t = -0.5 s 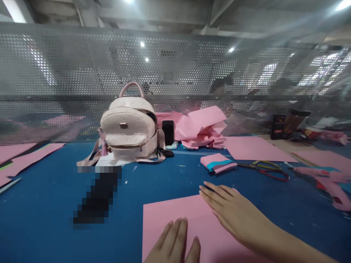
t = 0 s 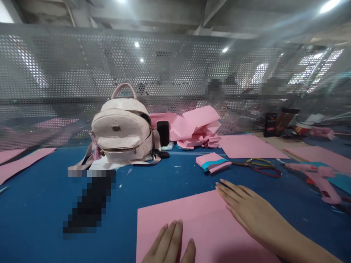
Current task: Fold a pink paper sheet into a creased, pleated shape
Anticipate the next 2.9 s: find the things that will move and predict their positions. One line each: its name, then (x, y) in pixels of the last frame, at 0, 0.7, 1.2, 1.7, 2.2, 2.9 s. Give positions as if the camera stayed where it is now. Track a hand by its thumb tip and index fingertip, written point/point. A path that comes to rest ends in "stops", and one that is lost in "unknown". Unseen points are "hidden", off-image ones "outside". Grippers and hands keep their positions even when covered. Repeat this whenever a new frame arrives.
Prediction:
pink paper sheet with a folded edge: (195, 232) (206, 238) (209, 243) (158, 253) (152, 253) (182, 236)
right hand: (231, 202)/(216, 191) (232, 198)/(223, 189) (231, 200)/(238, 204) outside (215, 200)/(214, 202) outside

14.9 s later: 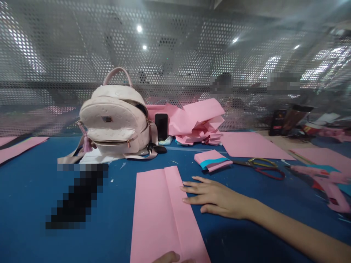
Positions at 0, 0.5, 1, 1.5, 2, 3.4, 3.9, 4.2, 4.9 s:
pink paper sheet with a folded edge: (165, 223) (164, 223) (165, 234) (167, 238) (163, 229) (166, 248) (187, 240) (184, 239) (188, 227)
right hand: (198, 212)/(182, 202) (178, 194)/(166, 176) (173, 193)/(165, 170) (180, 173)/(171, 162) (176, 190)/(172, 163) (185, 201)/(181, 207) (188, 195)/(186, 202) (197, 192)/(198, 195) (194, 190)/(188, 190)

